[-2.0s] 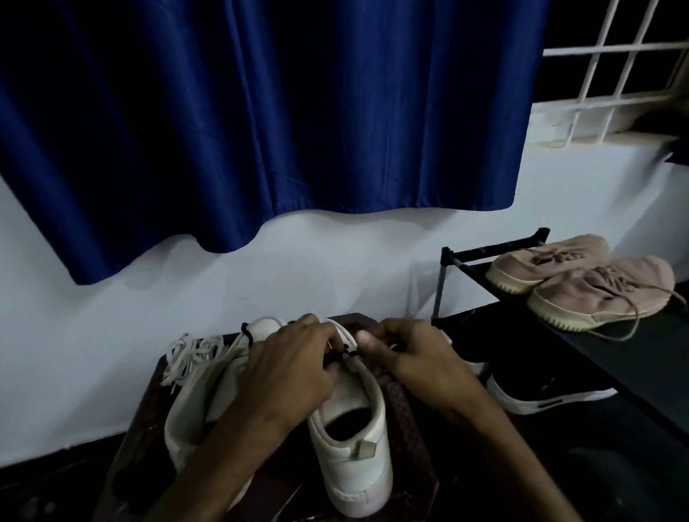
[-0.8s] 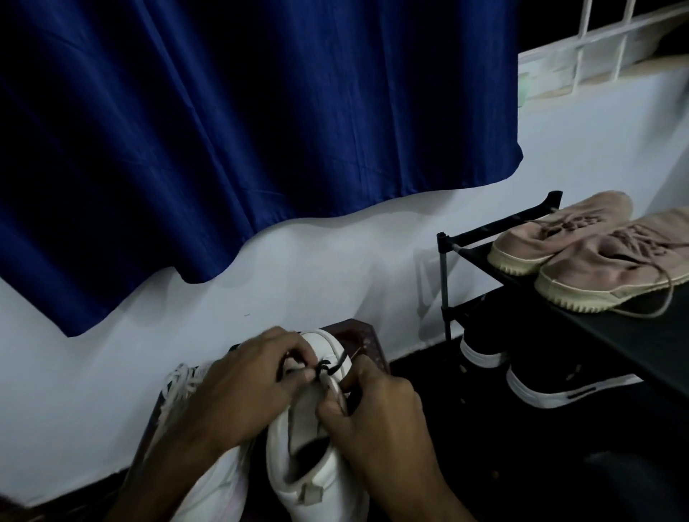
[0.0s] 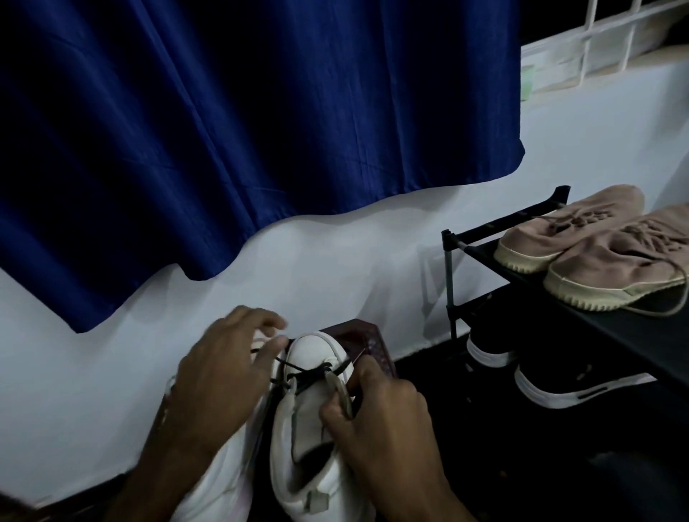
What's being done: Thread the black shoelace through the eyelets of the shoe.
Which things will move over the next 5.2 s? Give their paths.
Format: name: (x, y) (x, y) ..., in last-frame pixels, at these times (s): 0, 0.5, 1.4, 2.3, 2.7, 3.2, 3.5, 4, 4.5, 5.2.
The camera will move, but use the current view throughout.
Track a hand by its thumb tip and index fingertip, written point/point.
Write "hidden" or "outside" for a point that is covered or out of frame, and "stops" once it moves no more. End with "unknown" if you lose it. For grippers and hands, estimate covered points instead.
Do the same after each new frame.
white sneaker: (312, 436) (310, 447) (310, 451) (309, 447) (311, 450) (312, 446) (308, 452) (309, 451) (313, 451) (285, 460)
black shoelace: (305, 372) (324, 370) (319, 377) (279, 382) (314, 376) (280, 385) (320, 385) (304, 381) (264, 389) (216, 406)
left hand: (284, 340)/(287, 333) (314, 356)/(322, 350) (301, 366)/(310, 357) (256, 338)/(260, 324) (299, 357)/(309, 359) (252, 339)/(246, 334) (305, 364)/(316, 357) (280, 354)/(298, 353) (188, 373)/(203, 366) (280, 468)/(270, 447)
right hand: (324, 388)/(350, 383) (310, 399)/(330, 381) (305, 420)/(335, 405) (307, 414)/(336, 406) (307, 421)/(335, 407) (309, 413)/(341, 414) (305, 422)/(333, 411) (307, 414)/(336, 411) (312, 406)/(347, 408) (295, 389)/(307, 372)

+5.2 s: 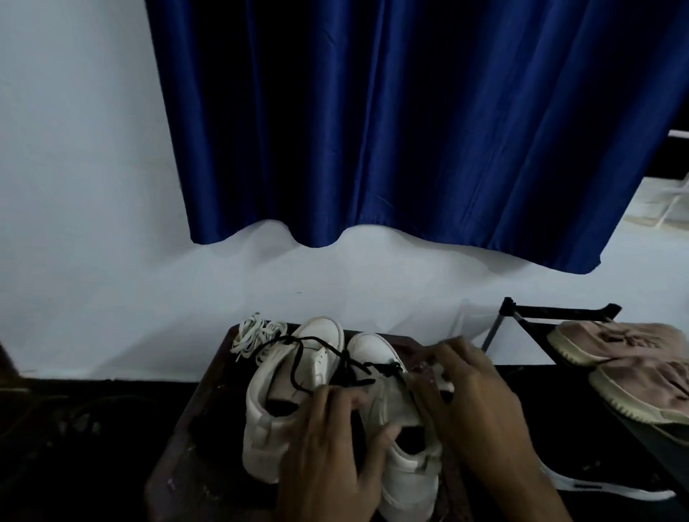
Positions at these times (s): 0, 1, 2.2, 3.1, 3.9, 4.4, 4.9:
black shoelace: (348, 360) (339, 359) (381, 370) (388, 372) (380, 371) (371, 369) (394, 371)
left hand: (402, 426)/(379, 408) (437, 479)/(405, 427) (417, 448)/(407, 435) (422, 450)/(410, 436) stops
right hand: (404, 373)/(415, 364) (396, 370)/(383, 366) (435, 332)/(440, 336) (436, 329)/(432, 323) (414, 350)/(414, 351) (398, 373)/(384, 349) (440, 314)/(454, 317)

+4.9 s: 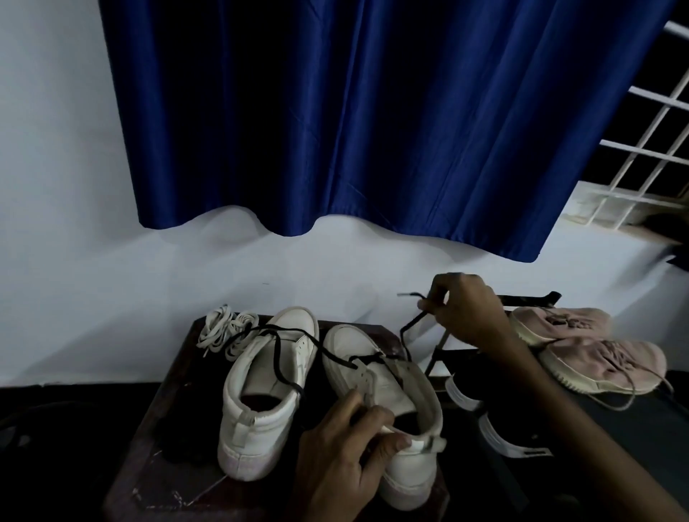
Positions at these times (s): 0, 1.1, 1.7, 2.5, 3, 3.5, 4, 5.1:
white sneaker: (394, 409) (380, 412) (374, 425) (350, 412) (341, 409) (333, 405) stops
black shoelace: (377, 357) (354, 364) (385, 365) (370, 353) (375, 357) (335, 331) (384, 368) (383, 362)
left hand: (414, 431)/(396, 422) (366, 412)/(368, 429) (380, 358)/(381, 354) (359, 335)/(342, 323) (374, 355)/(379, 349) (283, 278)/(296, 285) (376, 340)/(382, 339) (375, 331)/(377, 332)
right hand: (418, 301)/(431, 305) (407, 348)/(401, 334) (392, 385)/(390, 345) (375, 360)/(370, 349) (374, 359)/(368, 347) (371, 359)/(367, 348) (372, 359)/(372, 347) (372, 357)/(380, 350)

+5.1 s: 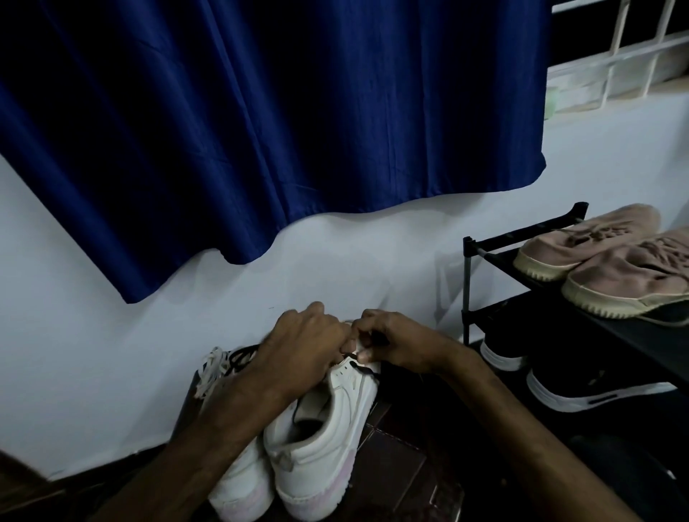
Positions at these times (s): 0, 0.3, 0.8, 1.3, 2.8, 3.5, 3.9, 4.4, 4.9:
white sneaker: (320, 425) (319, 420) (321, 426) (320, 420) (337, 431) stops
black shoelace: (357, 363) (299, 329) (360, 369) (317, 343) (351, 360) (352, 359) (351, 358) (256, 353) (356, 360)
left hand: (339, 333)/(344, 334) (229, 289)/(238, 285) (343, 344)/(351, 335) (267, 331)/(273, 331) (327, 361)/(344, 352) (334, 358)/(348, 347) (337, 360)/(344, 351) (340, 355)/(347, 345) (341, 366)/(353, 362)
right hand: (355, 358)/(353, 351) (356, 358)/(348, 350) (354, 359)/(348, 350) (357, 355)/(352, 350) (360, 372)/(346, 352) (363, 357)/(363, 354) (364, 378)/(372, 365) (359, 353)/(353, 342) (372, 346)/(369, 350)

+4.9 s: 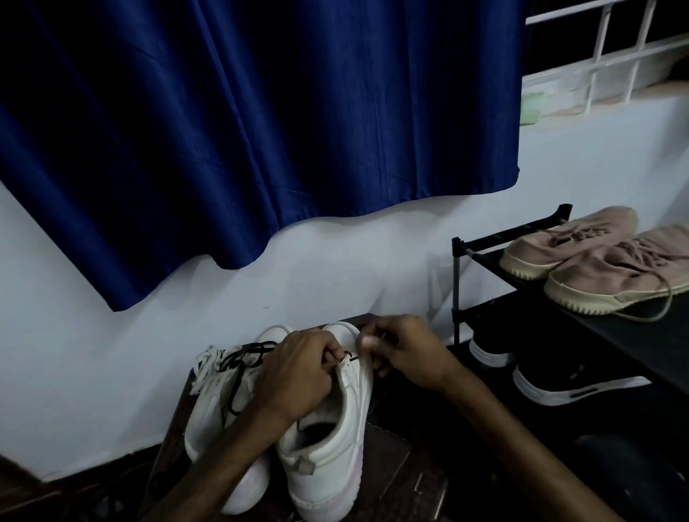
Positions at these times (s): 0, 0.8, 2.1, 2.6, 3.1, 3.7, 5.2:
white sneaker: (328, 423) (325, 423) (340, 423) (347, 425) (338, 427) (343, 428) (350, 416)
black shoelace: (347, 356) (292, 360) (254, 363) (306, 370) (309, 369) (299, 371) (341, 355)
left hand: (332, 362)/(343, 359) (277, 354)/(273, 355) (301, 406)/(303, 370) (331, 409)/(333, 369) (347, 424)/(314, 367) (371, 453)/(328, 369) (368, 440)/(325, 364)
right hand: (362, 343)/(359, 347) (332, 357)/(339, 352) (333, 369)/(331, 369) (343, 364)/(334, 367) (340, 349)/(342, 347) (346, 369)/(333, 379) (376, 294)/(369, 291)

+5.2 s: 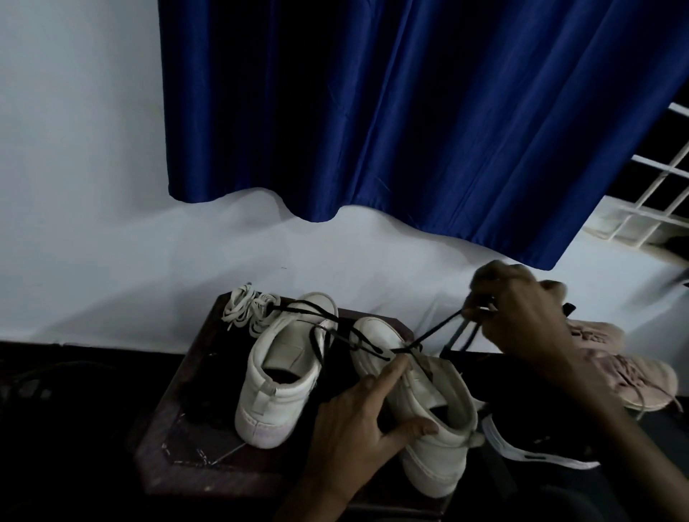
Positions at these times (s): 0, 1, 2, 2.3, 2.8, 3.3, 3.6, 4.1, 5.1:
white sneaker: (423, 404) (426, 410) (425, 405) (421, 403) (385, 410) (375, 404) (366, 408) (347, 397) (346, 395)
black shoelace: (404, 348) (365, 341) (384, 351) (443, 336) (417, 298) (393, 352) (396, 353) (362, 335) (378, 343)
left hand: (438, 430)/(408, 351) (440, 433)/(413, 351) (439, 426)/(405, 362) (426, 407)/(392, 386) (358, 397)/(356, 372) (384, 339)/(390, 329) (385, 339)/(386, 345) (343, 302)/(341, 311) (386, 320)/(386, 318)
right hand: (462, 312)/(457, 307) (407, 357)/(394, 356) (453, 323)/(461, 325) (450, 272)/(448, 278) (472, 191)/(463, 191) (405, 338)/(397, 326) (387, 343)/(379, 334) (385, 351)/(380, 339) (380, 347)/(376, 337)

